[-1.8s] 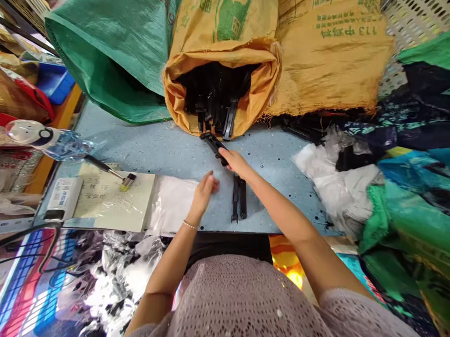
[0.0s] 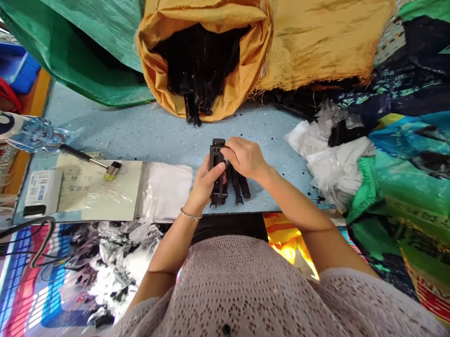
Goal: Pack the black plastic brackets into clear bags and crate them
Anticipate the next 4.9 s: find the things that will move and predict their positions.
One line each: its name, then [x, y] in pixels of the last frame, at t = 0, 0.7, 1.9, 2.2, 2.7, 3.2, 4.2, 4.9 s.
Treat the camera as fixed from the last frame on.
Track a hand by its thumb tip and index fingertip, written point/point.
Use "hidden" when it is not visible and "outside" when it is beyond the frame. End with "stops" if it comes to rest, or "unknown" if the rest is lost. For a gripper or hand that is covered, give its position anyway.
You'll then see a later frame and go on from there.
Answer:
black plastic bracket: [218, 171] [211, 172] [243, 167] stops
black plastic bracket: hidden hidden [205, 175] [211, 184] [217, 188] [217, 188] [226, 174] [224, 174]
black plastic bracket: hidden hidden [191, 109] [191, 109] [190, 111] [202, 175] [206, 180] [178, 180]
left hand: [225, 162]/[222, 160] [216, 181]/[206, 160] [199, 157]/[205, 166] [205, 172]/[202, 165] [200, 164]/[201, 158] [201, 164]/[206, 158] [200, 168]/[206, 165] [178, 191]/[177, 193]
right hand: [221, 146]/[227, 153] [206, 110]/[209, 113] [212, 192]/[218, 195] [208, 134]/[211, 136] [196, 127]/[196, 124] [211, 158]/[217, 153] [232, 183]/[231, 166] [193, 195]/[188, 193]

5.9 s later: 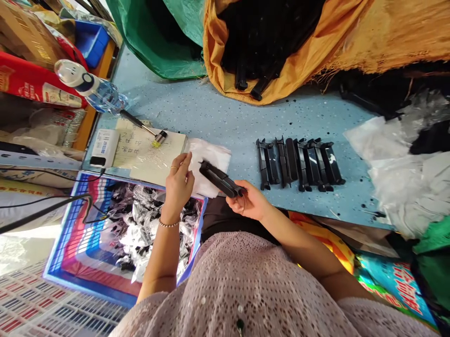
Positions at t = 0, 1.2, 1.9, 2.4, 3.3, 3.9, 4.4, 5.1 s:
black plastic bracket: [267, 163] [267, 163] [254, 157] [233, 177] [217, 192] [171, 208] hidden hidden
clear plastic bag: hidden hidden [207, 163] [204, 163] [219, 184] [176, 201] hidden hidden
clear plastic bag: hidden hidden hidden hidden hidden [214, 193] [213, 178] [233, 165]
left hand: [190, 172]/[195, 152] [170, 203]/[166, 208] [210, 167]/[210, 165] [195, 171]/[204, 158] [214, 217]/[221, 202] [132, 233]/[142, 225] [151, 207]/[148, 208] [227, 164]/[228, 164]
right hand: [232, 182]/[229, 193] [267, 180]/[260, 173] [249, 171]/[240, 168] [240, 191]/[234, 192] [222, 180]/[223, 171] [215, 176]/[216, 177] [225, 163]/[242, 169] [252, 155]/[250, 169]

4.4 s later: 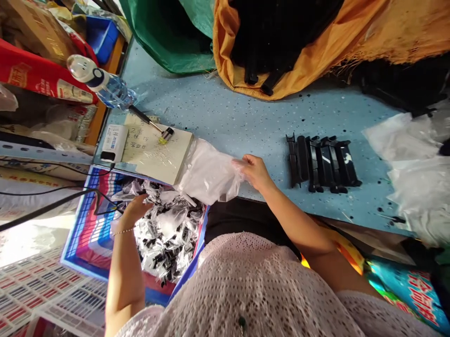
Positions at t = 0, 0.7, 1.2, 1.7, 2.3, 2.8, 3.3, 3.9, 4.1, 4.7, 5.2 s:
black plastic bracket: [323, 164] [323, 164] [323, 164] [323, 164] [323, 164] [323, 164] [317, 164] [296, 149] [289, 151] [244, 159] [231, 156]
black plastic bracket: [298, 160] [298, 160] [289, 160] [267, 185] [262, 169] [194, 233] hidden hidden hidden hidden hidden
clear plastic bag: [219, 175] [240, 163] [234, 162] [241, 159] [259, 165] [199, 236] hidden hidden hidden hidden hidden
left hand: [157, 202]/[154, 203] [234, 162]/[235, 161] [240, 164]/[242, 166] [245, 177]/[252, 153] [263, 200]/[281, 178] [178, 237]/[186, 229] [179, 203]/[171, 204] [200, 160]/[198, 149] [219, 162]/[215, 157] [216, 167]/[217, 169] [210, 163]/[212, 166]
right hand: [232, 161]/[249, 167] [260, 153]/[257, 167] [290, 168]/[289, 156] [277, 182]/[260, 171] [268, 170]/[267, 165] [264, 197]/[257, 195] [318, 175]/[323, 164] [302, 162]/[303, 151] [292, 163]/[289, 153] [247, 171]/[236, 169] [235, 168]/[229, 168]

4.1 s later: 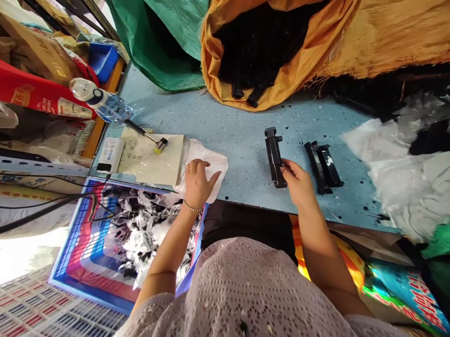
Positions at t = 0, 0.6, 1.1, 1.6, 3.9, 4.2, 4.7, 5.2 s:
black plastic bracket: [323, 167] [323, 167] [323, 167] [323, 167] [321, 167] [262, 168] [231, 162] [221, 168]
black plastic bracket: [275, 157] [234, 165] [222, 163] [231, 167] hidden hidden hidden hidden
left hand: [211, 170]/[207, 166] [209, 175]/[209, 177] [203, 171]/[204, 174] [198, 170]/[204, 168] [172, 212]/[168, 216] [221, 176]/[219, 176] [198, 174]/[204, 172] [214, 179]/[205, 168]
right hand: [279, 168]/[276, 160] [235, 177]/[226, 176] [225, 175]/[220, 175] [233, 176]/[230, 177] [327, 178]/[328, 174] [269, 179]/[263, 175] [231, 170]/[228, 173] [228, 178]/[223, 180]

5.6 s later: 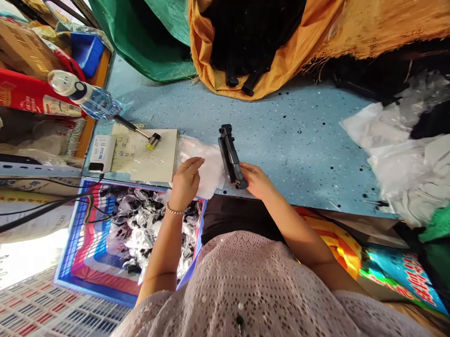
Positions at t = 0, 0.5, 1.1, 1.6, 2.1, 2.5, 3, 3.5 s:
black plastic bracket: [231, 156] [216, 172] [223, 173] [206, 187] hidden hidden hidden hidden
clear plastic bag: [205, 166] [207, 166] [210, 161] [210, 179] hidden hidden hidden hidden
left hand: [195, 172]/[206, 161] [216, 193]/[233, 178] [202, 184]/[206, 159] [216, 231]/[225, 211] [140, 203]/[137, 200] [181, 219]/[186, 214] [237, 28]/[227, 25] [235, 17]/[225, 12]
right hand: [237, 168]/[233, 172] [224, 179]/[223, 179] [231, 180]/[226, 177] [223, 206]/[224, 206] [227, 181]/[227, 181] [232, 178]/[232, 179] [274, 50]/[275, 42] outside

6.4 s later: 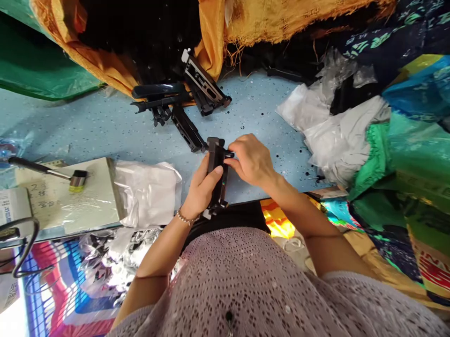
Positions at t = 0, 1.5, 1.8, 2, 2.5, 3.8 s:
black plastic bracket: [217, 176] [209, 186] [209, 186] [209, 186] [209, 186] hidden
black plastic bracket: [188, 128] [188, 167] [184, 174] [197, 180] hidden hidden
black bracket with shiny face: [205, 79] [205, 79] [205, 79] [199, 80] [191, 168] hidden
black plastic bracket: [199, 96] [199, 96] [199, 96] [199, 96] [199, 96] [196, 162]
left hand: [221, 166]/[223, 154] [196, 169]/[182, 145] [185, 169]/[179, 152] [196, 176]/[185, 166] [169, 151]/[196, 145] [192, 157]/[181, 135]
right hand: [223, 162]/[227, 155] [195, 146]/[205, 159] [197, 186]/[208, 187] [200, 98]/[207, 94] [206, 168]/[207, 180] [206, 174]/[206, 165]

